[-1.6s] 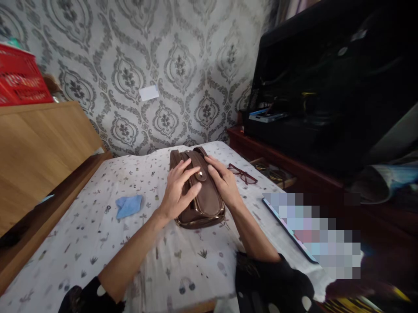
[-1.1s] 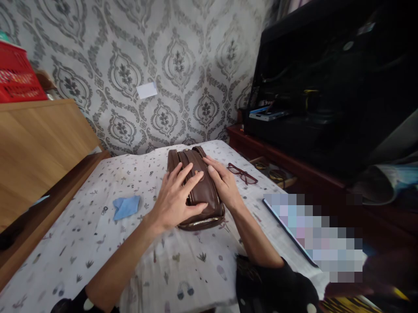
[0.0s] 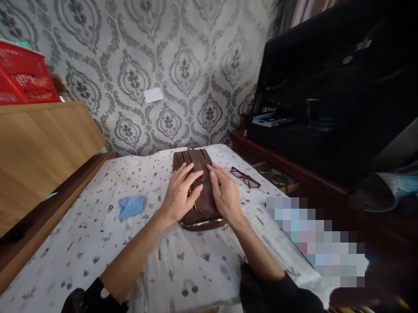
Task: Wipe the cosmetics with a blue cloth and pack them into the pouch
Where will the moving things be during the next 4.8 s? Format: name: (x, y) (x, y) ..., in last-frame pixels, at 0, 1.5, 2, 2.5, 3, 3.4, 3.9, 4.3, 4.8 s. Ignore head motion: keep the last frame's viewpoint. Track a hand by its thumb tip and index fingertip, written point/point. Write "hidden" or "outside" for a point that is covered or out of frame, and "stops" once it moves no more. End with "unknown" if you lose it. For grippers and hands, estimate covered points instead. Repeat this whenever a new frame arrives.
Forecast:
left hand: (200, 185)/(203, 173) (187, 146)/(182, 152) (188, 146)/(184, 150) (185, 146)/(187, 147) (197, 148)/(197, 149) (194, 139)/(193, 145) (189, 142)/(187, 143) (181, 145)/(180, 149) (188, 144)/(186, 146)
right hand: (210, 173)/(204, 166) (199, 187)/(203, 172) (199, 187)/(205, 172) (197, 186)/(206, 170) (193, 180)/(203, 157) (194, 180)/(203, 156) (195, 179)/(203, 159) (201, 179)/(206, 168) (202, 179)/(207, 168)

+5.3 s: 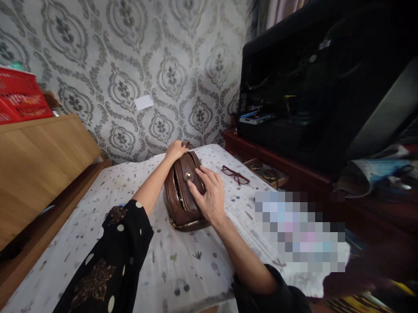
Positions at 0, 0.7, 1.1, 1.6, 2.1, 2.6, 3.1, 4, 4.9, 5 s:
left hand: (187, 150)/(184, 150) (186, 148)/(184, 151) (176, 152)/(170, 155) (173, 154)/(172, 158) (187, 152)/(184, 155) (192, 152)/(184, 155) unknown
right hand: (189, 180)/(192, 169) (190, 179)/(192, 169) (189, 185)/(193, 173) (188, 184)/(193, 173) (188, 184)/(192, 174) (188, 184)/(192, 174) (189, 185)/(193, 174) (172, 204)/(181, 187) stops

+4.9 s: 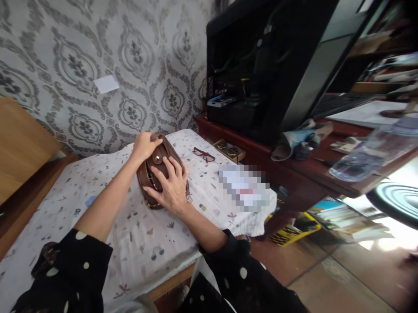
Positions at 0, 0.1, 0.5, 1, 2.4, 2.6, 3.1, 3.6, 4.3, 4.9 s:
left hand: (161, 140)/(159, 144) (162, 140)/(159, 144) (157, 146)/(156, 142) (142, 147)/(146, 145) (165, 141)/(160, 147) (166, 141)/(160, 148) (147, 145)/(146, 150) (143, 155)/(149, 152) (143, 153)/(146, 149) (144, 150)/(144, 155)
right hand: (144, 186)/(152, 169) (144, 186)/(152, 168) (144, 186)/(152, 168) (143, 187)/(152, 168) (161, 173)/(170, 157) (161, 172)/(170, 157) (157, 176)/(168, 158) (149, 181)/(165, 159) stops

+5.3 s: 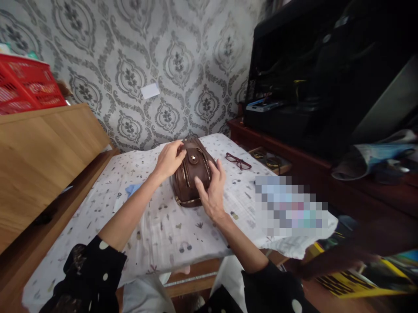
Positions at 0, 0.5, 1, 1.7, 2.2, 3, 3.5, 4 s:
left hand: (184, 152)/(186, 151) (202, 147)/(199, 152) (195, 155)/(195, 151) (180, 159)/(180, 165) (204, 159)/(205, 156) (197, 162)/(201, 156) (179, 158)/(183, 161) (181, 166)/(184, 169)
right hand: (195, 178)/(208, 161) (200, 176)/(214, 160) (200, 177)/(209, 161) (195, 182)/(211, 163) (201, 180)/(218, 165) stops

